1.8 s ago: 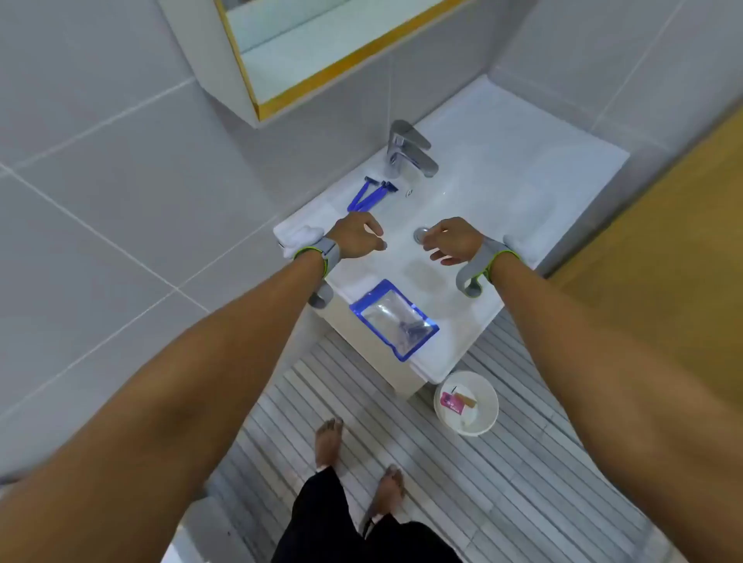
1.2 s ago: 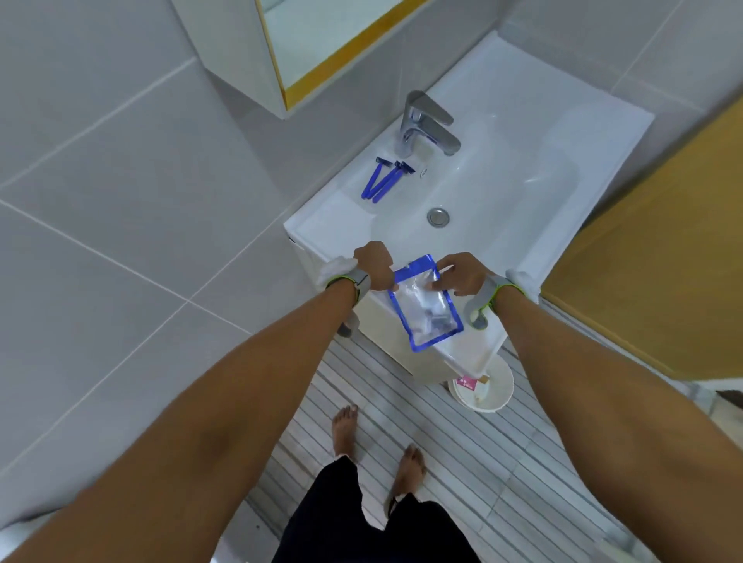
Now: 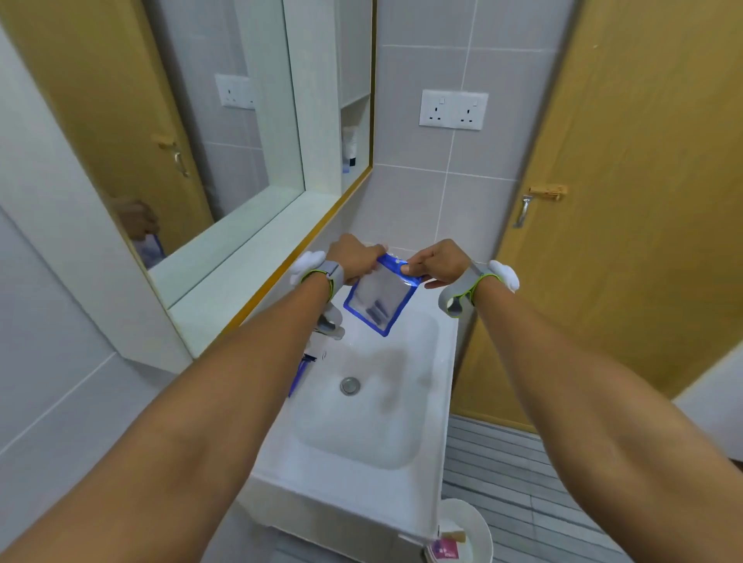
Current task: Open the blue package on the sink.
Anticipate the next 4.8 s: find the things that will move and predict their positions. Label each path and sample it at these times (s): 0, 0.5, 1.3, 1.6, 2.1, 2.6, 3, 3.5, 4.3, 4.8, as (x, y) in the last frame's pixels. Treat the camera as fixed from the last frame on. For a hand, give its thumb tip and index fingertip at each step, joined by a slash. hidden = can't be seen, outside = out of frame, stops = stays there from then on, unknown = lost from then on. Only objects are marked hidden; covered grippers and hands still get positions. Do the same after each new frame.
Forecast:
blue-edged clear pouch: (381, 295) (404, 292) (400, 287) (406, 279) (401, 276) (412, 274) (401, 256) (397, 260) (416, 253) (413, 238)
left hand: (386, 244)/(375, 264) (400, 252)/(396, 266) (391, 258)/(397, 260) (386, 255)/(390, 263) (383, 252)/(387, 261) (397, 249)/(395, 262) (420, 298)/(380, 224) (389, 295)/(379, 239) (378, 269)/(407, 233) (377, 256)/(401, 215)
right hand: (403, 271)/(408, 270) (412, 268)/(415, 268) (408, 261)/(408, 267) (407, 267)/(407, 269) (407, 263)/(404, 270) (423, 262)/(420, 267) (424, 253)/(416, 260) (420, 261)/(417, 257) (417, 261)/(407, 255) (416, 264)/(412, 262)

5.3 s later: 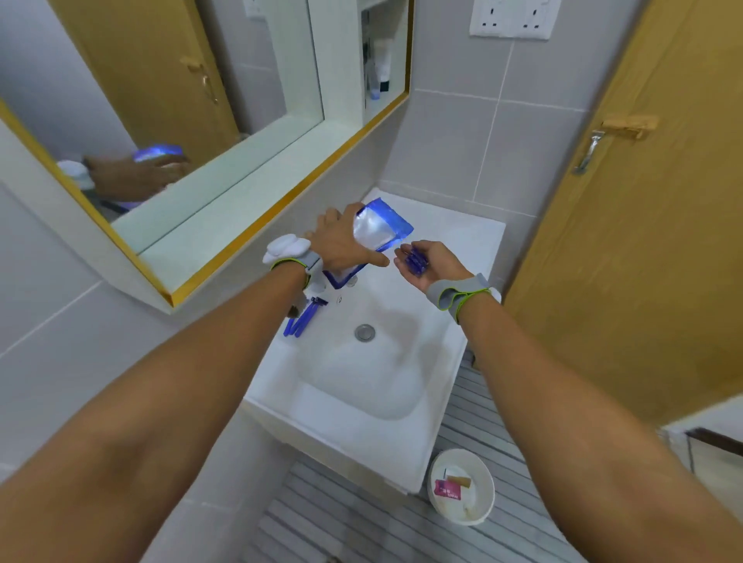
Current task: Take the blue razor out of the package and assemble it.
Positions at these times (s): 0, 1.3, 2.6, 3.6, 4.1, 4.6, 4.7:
blue-edged clear pouch: (369, 237) (356, 357) (266, 388) (261, 374) stops
blue razor handle: (289, 325) (289, 325) (289, 325) (295, 304) (292, 291) (337, 294) (348, 284)
dark blue razor cartridge: (416, 262) (386, 463) stops
dark blue razor cartridge: (300, 305) (300, 305) (300, 305) (301, 304) (299, 285) (354, 294) (364, 285)
left hand: (390, 262)/(362, 211) (346, 335)/(343, 340) (256, 372)/(254, 366) (295, 303)/(288, 309) (288, 298)/(285, 302) (328, 295)/(329, 296) (338, 286)/(340, 287)
right hand: (409, 247)/(401, 249) (400, 410)/(375, 433) (282, 356)/(301, 359) (320, 336)/(323, 328) (323, 324)/(325, 320) (356, 290)/(353, 296) (366, 282)/(362, 288)

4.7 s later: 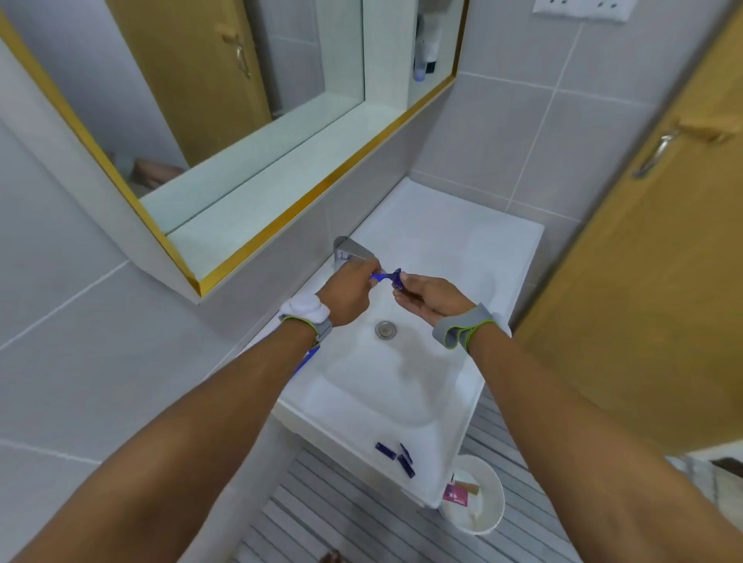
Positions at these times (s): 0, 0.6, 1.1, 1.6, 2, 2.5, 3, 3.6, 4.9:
blue razor handle: (380, 276) (414, 223) (413, 223) (338, 265) (272, 318) (278, 316) (341, 317) (375, 365) (380, 259)
dark blue razor cartridge: (406, 453) (406, 453) (406, 453) (406, 453) (406, 453) (406, 453) (406, 453) (405, 452) (404, 280)
dark blue razor cartridge: (397, 279) (431, 227) (432, 226) (373, 314) (293, 371) (275, 362) (277, 364) stops
left hand: (370, 278)/(371, 279) (407, 226)/(402, 229) (411, 227)/(405, 231) (334, 270)/(332, 276) (269, 321)/(270, 329) (272, 319)/(273, 326) (332, 321)/(334, 330) (371, 369)/(377, 372) (393, 260)/(384, 282)
right hand: (401, 277)/(396, 282) (438, 226)/(424, 226) (440, 224)/(427, 225) (375, 313)/(376, 316) (298, 373)/(299, 374) (290, 360)/(287, 359) (382, 372)/(368, 374) (403, 460)/(408, 448) (404, 286)/(400, 282)

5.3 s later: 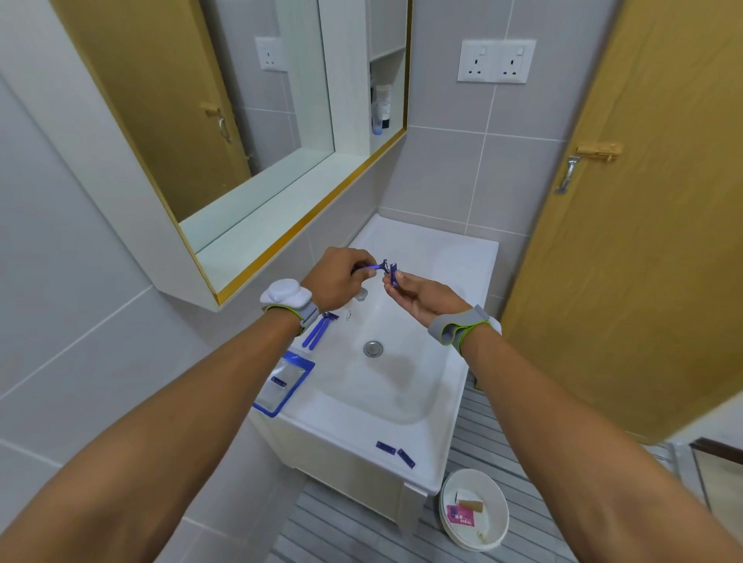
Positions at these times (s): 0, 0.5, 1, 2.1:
blue razor handle: (373, 267) (380, 271) (390, 272) (384, 277)
left hand: (373, 266)/(373, 268) (379, 269)/(384, 269) (387, 269)/(392, 274) (381, 276)/(380, 283)

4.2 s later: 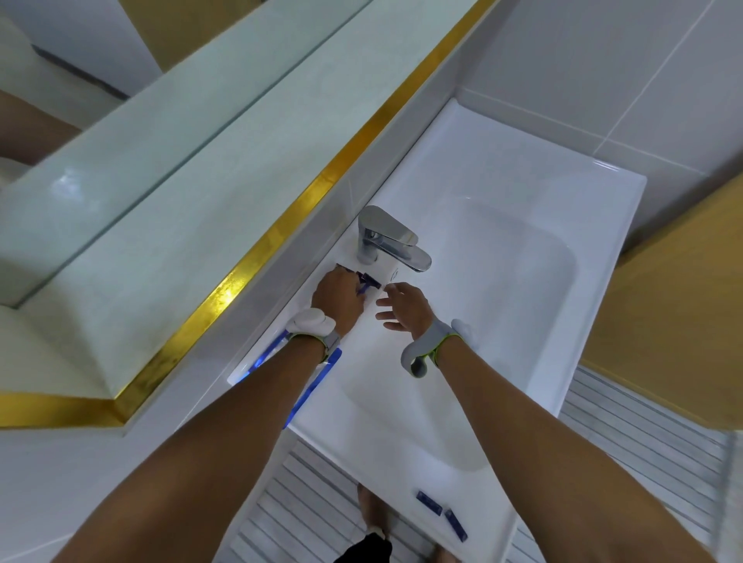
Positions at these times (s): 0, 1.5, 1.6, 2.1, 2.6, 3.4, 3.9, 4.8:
blue razor handle: hidden (358, 383) (333, 392) (302, 380) (371, 380) (377, 403) (415, 394) (464, 349)
dark blue razor cartridge: (430, 503) (430, 503) (430, 503) (430, 503) (424, 487) (414, 460) (448, 407) (499, 362)
dark blue razor cartridge: hidden (377, 383) (369, 383) (322, 421) stops
left hand: (366, 290)/(355, 289) (339, 402)/(337, 413) (312, 410)/(313, 412) (288, 396)/(289, 397) (351, 395)/(356, 402) (375, 420)/(375, 421) (439, 420)/(432, 421) (464, 364)/(449, 382)
right hand: (390, 286)/(382, 291) (385, 383)/(374, 381) (375, 390)/(364, 396) (336, 430)/(327, 426) (403, 459)/(407, 449) (428, 476)/(412, 470) (457, 428)/(452, 413) (507, 366)/(506, 367)

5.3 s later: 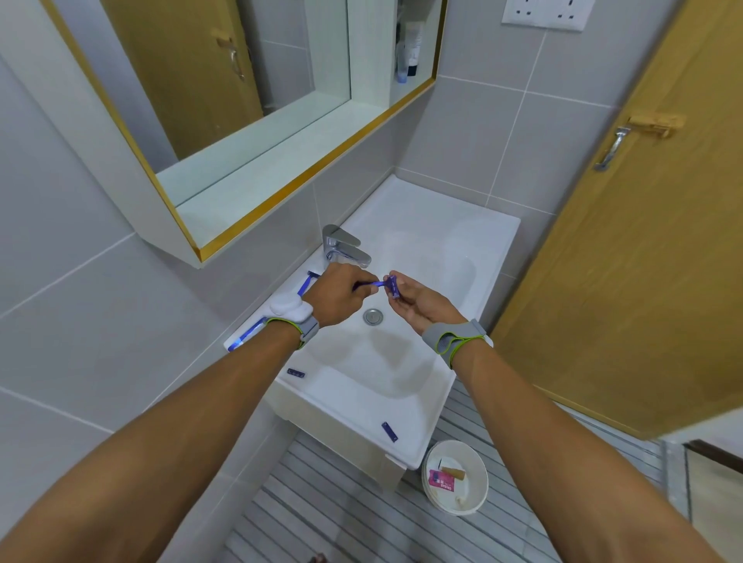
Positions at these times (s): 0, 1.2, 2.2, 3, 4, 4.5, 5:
blue razor handle: (375, 284) (382, 284) (304, 293) (330, 279) stops
blue razor handle: (306, 284) (306, 284) (306, 284) (314, 279) (336, 297) (355, 288) (350, 291)
dark blue razor cartridge: (394, 287) (393, 286) (313, 289) (335, 278) (335, 278) hidden hidden
dark blue razor cartridge: (313, 275) (313, 275) (313, 275) (315, 274) (348, 289) (369, 289) (363, 291)
left hand: (375, 284)/(366, 292) (374, 284)/(362, 296) (299, 298)/(298, 306) (309, 266)/(307, 270) (333, 291)/(325, 295) (353, 288)/(344, 293) (346, 292)/(338, 299)
right hand: (398, 282)/(391, 276) (394, 281)/(390, 276) (350, 309)/(351, 309) (339, 296)/(342, 290) (352, 273)/(345, 283) (374, 286)/(365, 287) (367, 293)/(359, 292)

